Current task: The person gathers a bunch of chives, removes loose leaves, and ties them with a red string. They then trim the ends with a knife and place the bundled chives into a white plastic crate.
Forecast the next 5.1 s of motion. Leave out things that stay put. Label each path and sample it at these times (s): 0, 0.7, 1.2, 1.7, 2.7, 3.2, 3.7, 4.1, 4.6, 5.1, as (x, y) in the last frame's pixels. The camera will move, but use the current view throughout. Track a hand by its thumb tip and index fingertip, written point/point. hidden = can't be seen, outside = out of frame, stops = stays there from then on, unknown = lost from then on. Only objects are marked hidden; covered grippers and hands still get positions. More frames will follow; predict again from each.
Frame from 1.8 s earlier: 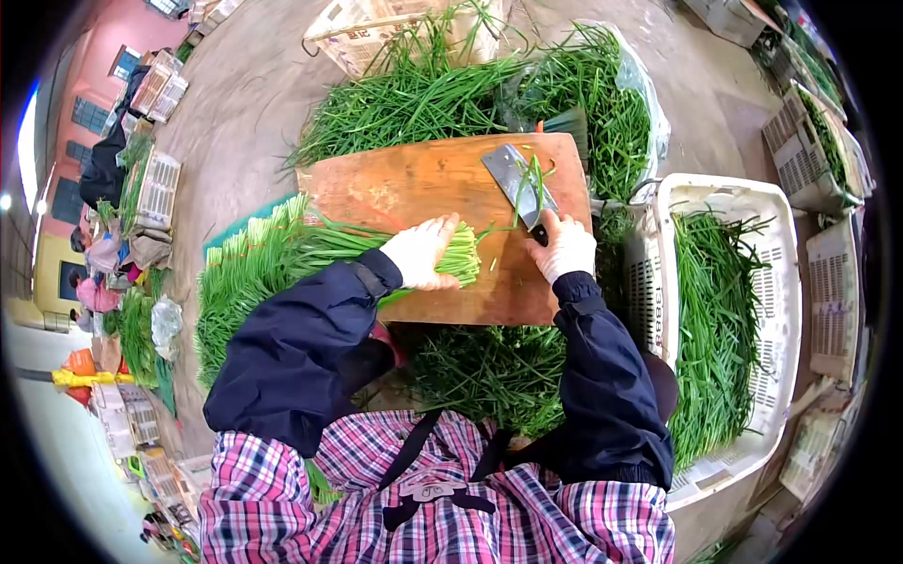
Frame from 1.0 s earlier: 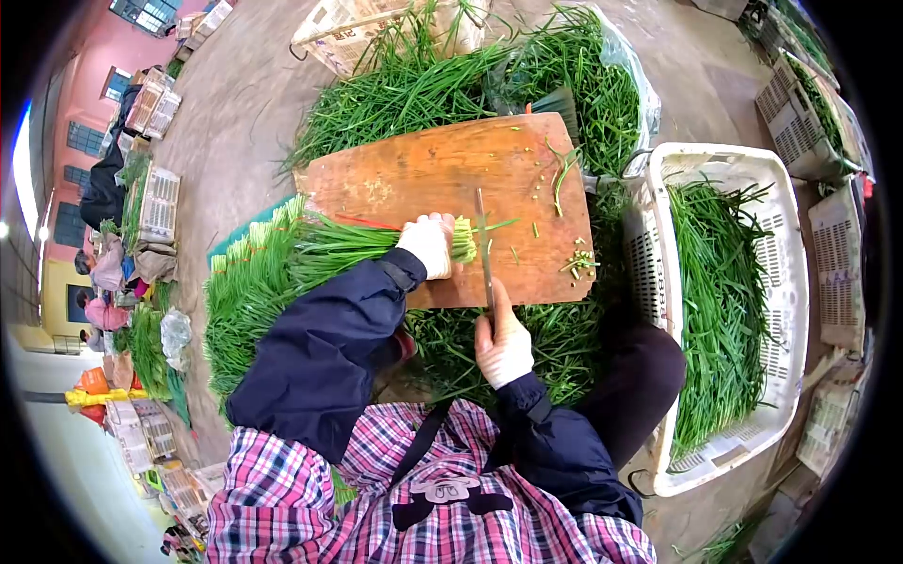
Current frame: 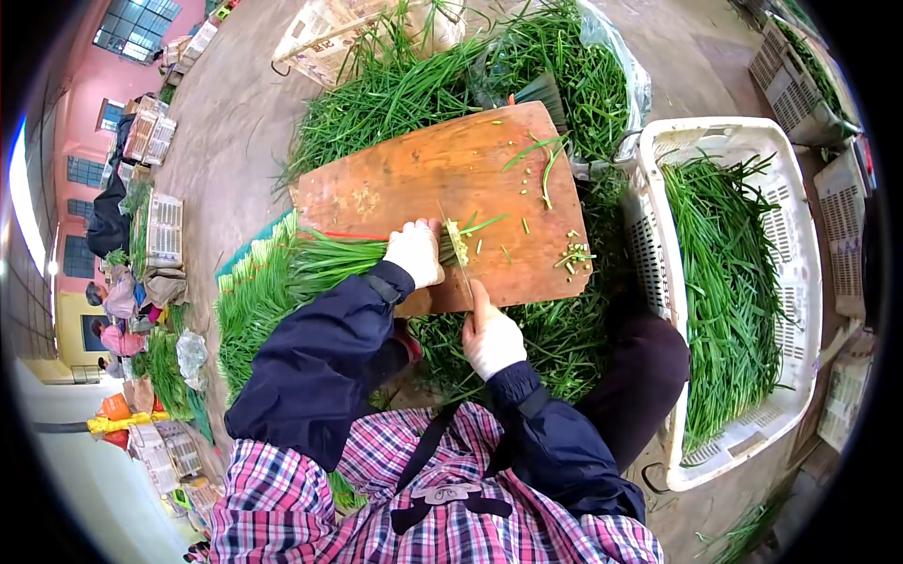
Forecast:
tied chive bundle with red string: (356, 258) (347, 264) (284, 389) (261, 479) (248, 428) (309, 432) (307, 422) (297, 421) stops
cleaver with black handle: (460, 265) (514, 208) hidden hidden (281, 349) (281, 349) (281, 349) (474, 237) (469, 242) (527, 237)
left hand: (438, 268)/(428, 230) (433, 285)/(422, 231) (282, 436)/(234, 342) (164, 434)/(183, 350) (252, 440)/(225, 422) (328, 434)/(315, 415) (329, 436)/(323, 412) (290, 407)/(292, 404) (257, 345)/(271, 344) (391, 305)/(391, 299)
right hand: (468, 320)/(478, 281) (523, 268)/(530, 228) (352, 337)/(356, 262) (341, 373)/(354, 312) (250, 390)/(255, 361) (298, 363)/(315, 338) (334, 370)/(344, 348) (515, 286)/(534, 254) (480, 281)/(486, 268) (562, 241)/(558, 252)

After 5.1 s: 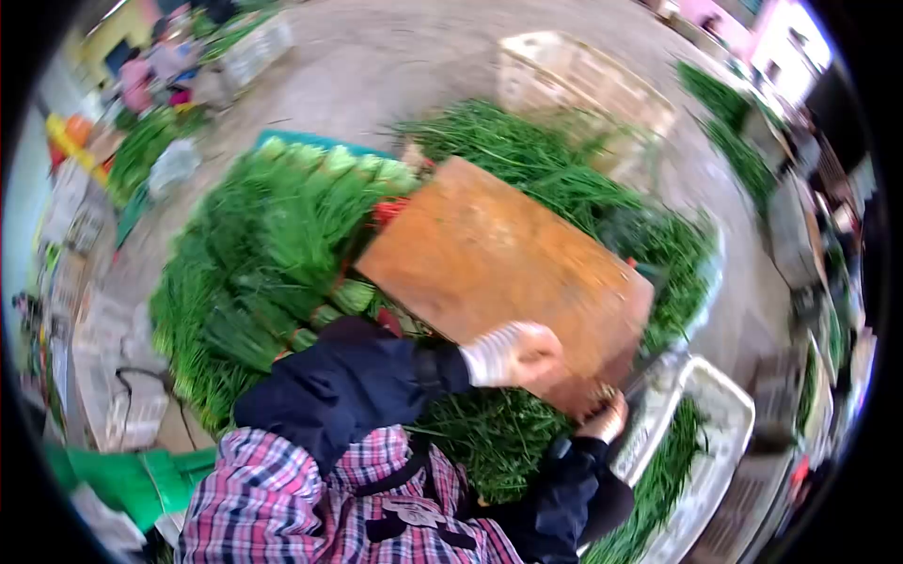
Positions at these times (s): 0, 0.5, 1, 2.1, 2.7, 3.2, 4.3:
cleaver with black handle: (610, 374) (585, 296) hidden (589, 307) stops
red string: hidden hidden (388, 162) (452, 293) (509, 431) (544, 469) (527, 472)
left hand: (550, 364)/(552, 360) (355, 211)/(358, 208) (400, 263)/(408, 236) (454, 255)/(490, 271) (521, 450)/(534, 445) (489, 446)/(502, 436) (507, 469)/(508, 468)
right hand: (621, 390)/(611, 394) (587, 342)/(599, 333) (387, 190)/(390, 181) (482, 327)/(483, 328) (505, 471)/(521, 442) (518, 482)/(517, 469) (524, 480)/(528, 470)

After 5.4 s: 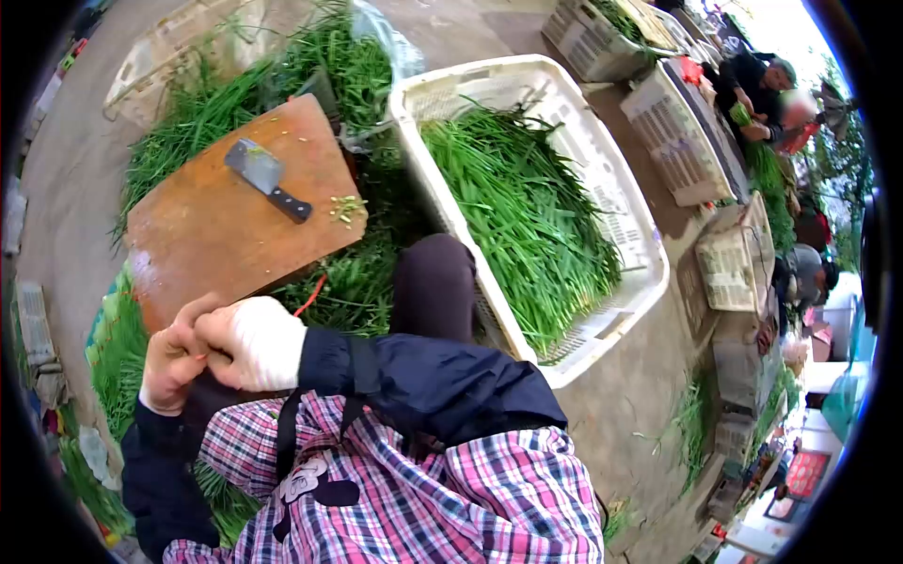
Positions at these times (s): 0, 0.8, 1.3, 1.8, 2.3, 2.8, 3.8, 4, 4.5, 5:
red string: (305, 302) (215, 334) (196, 253) (256, 178) stops
bunch of loose untrimmed chives: (487, 226) (487, 226) (487, 226) (487, 226) (458, 165) (457, 161) (482, 130) (483, 122) (504, 115) (486, 130)
left hand: (207, 367)/(205, 362) (175, 344)/(187, 336) (160, 266)/(163, 265) (175, 235)/(179, 232) (158, 235)/(160, 229) (372, 96)/(367, 96) (480, 114)/(453, 113) (476, 112)/(457, 108) (467, 116)/(461, 102) (478, 145)/(452, 110)
right hand: (218, 357)/(216, 349) (210, 339)/(207, 341) (241, 236)/(242, 223) (446, 172)/(478, 135) (458, 162)/(479, 140) (447, 175)/(462, 134) (471, 154)/(485, 133) (469, 167)/(486, 125) (496, 173)/(527, 116) (472, 164)/(479, 126)

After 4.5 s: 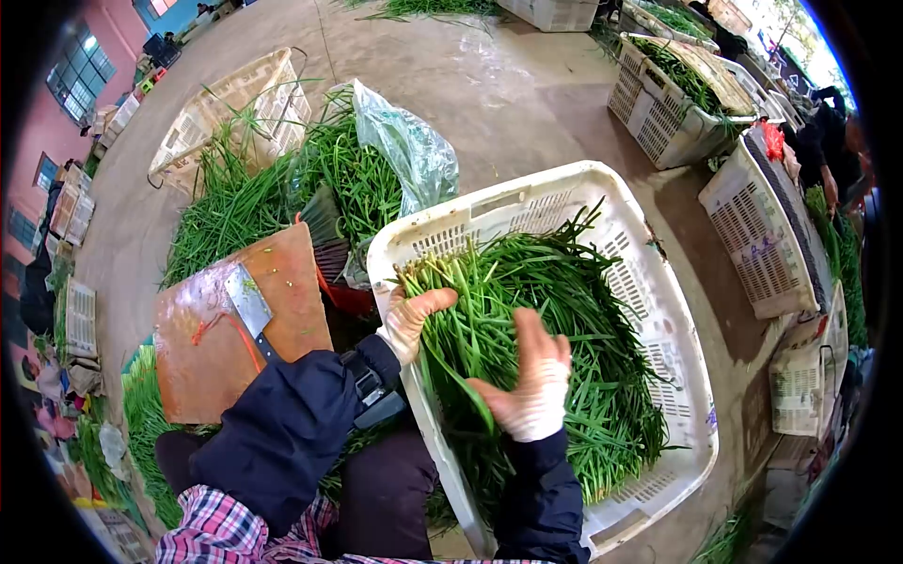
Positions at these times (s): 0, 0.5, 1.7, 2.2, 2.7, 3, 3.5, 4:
bunch of loose untrimmed chives: (466, 338) (443, 353) (444, 396) (440, 405) (438, 440) (430, 434) (260, 284) (168, 333)
left hand: (448, 298)/(447, 271) (442, 361)/(425, 291) (436, 390)/(437, 362) (417, 405)/(420, 365) (417, 448)/(433, 357) (388, 429)/(402, 372) (106, 240)/(125, 231) (71, 347)/(79, 329)
right hand: (477, 385)/(528, 310) (435, 382)/(462, 315) (436, 329)/(455, 267) (439, 344)/(432, 324) (424, 407)/(396, 375) (470, 390)/(444, 390) (546, 410)/(539, 406) (481, 488)/(472, 478)

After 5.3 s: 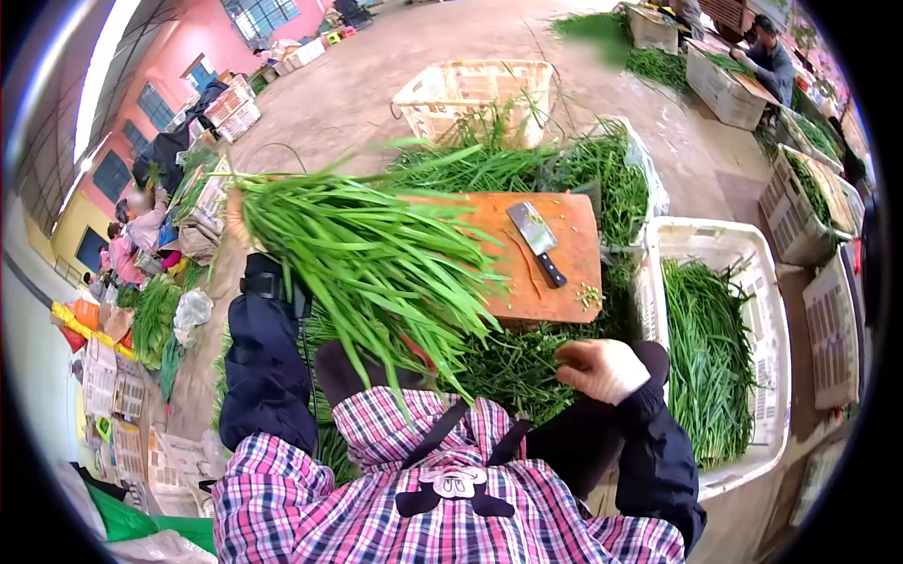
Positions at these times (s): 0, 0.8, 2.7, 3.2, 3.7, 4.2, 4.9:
bunch of loose untrimmed chives: (360, 261) (426, 291) (472, 194) (436, 228) (386, 292) (334, 307) (333, 291)
left hand: (231, 190)/(261, 177) (362, 310)/(368, 261) (457, 218)/(463, 200) (445, 239)/(459, 211) (386, 265)/(399, 257) (269, 248)/(283, 248) (290, 233)/(305, 236)
right hand: (562, 374)/(563, 356) (546, 290)/(500, 255) (444, 223)/(451, 205) (437, 264)/(430, 238) (455, 358)/(463, 305) (508, 354)/(511, 361) (417, 341)/(417, 318)

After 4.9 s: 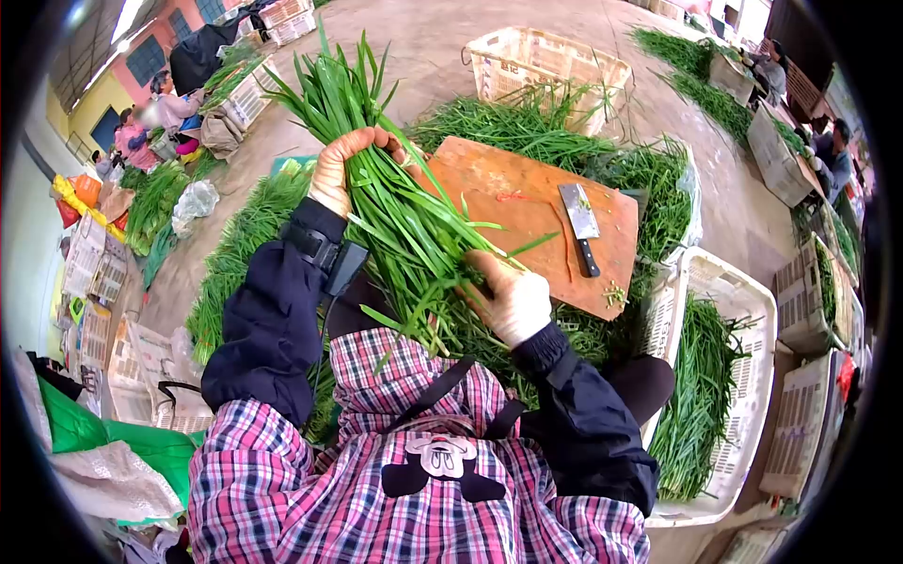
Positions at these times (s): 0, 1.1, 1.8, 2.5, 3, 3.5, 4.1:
bunch of loose untrimmed chives: (392, 209) (402, 213) (398, 219) (381, 252) (385, 294) (403, 324) (442, 330)
left hand: (363, 129)/(378, 137) (326, 125)/(328, 145) (300, 127)/(308, 139) (252, 184)/(269, 193) (231, 246)/(243, 258) (274, 315)/(268, 326) (306, 334)/(318, 315)
right hand: (467, 290)/(475, 265) (494, 281)/(483, 283) (569, 361)/(572, 333) (554, 366)/(560, 356) (532, 312)/(534, 303) (538, 309)/(541, 294) (557, 276)/(546, 252)

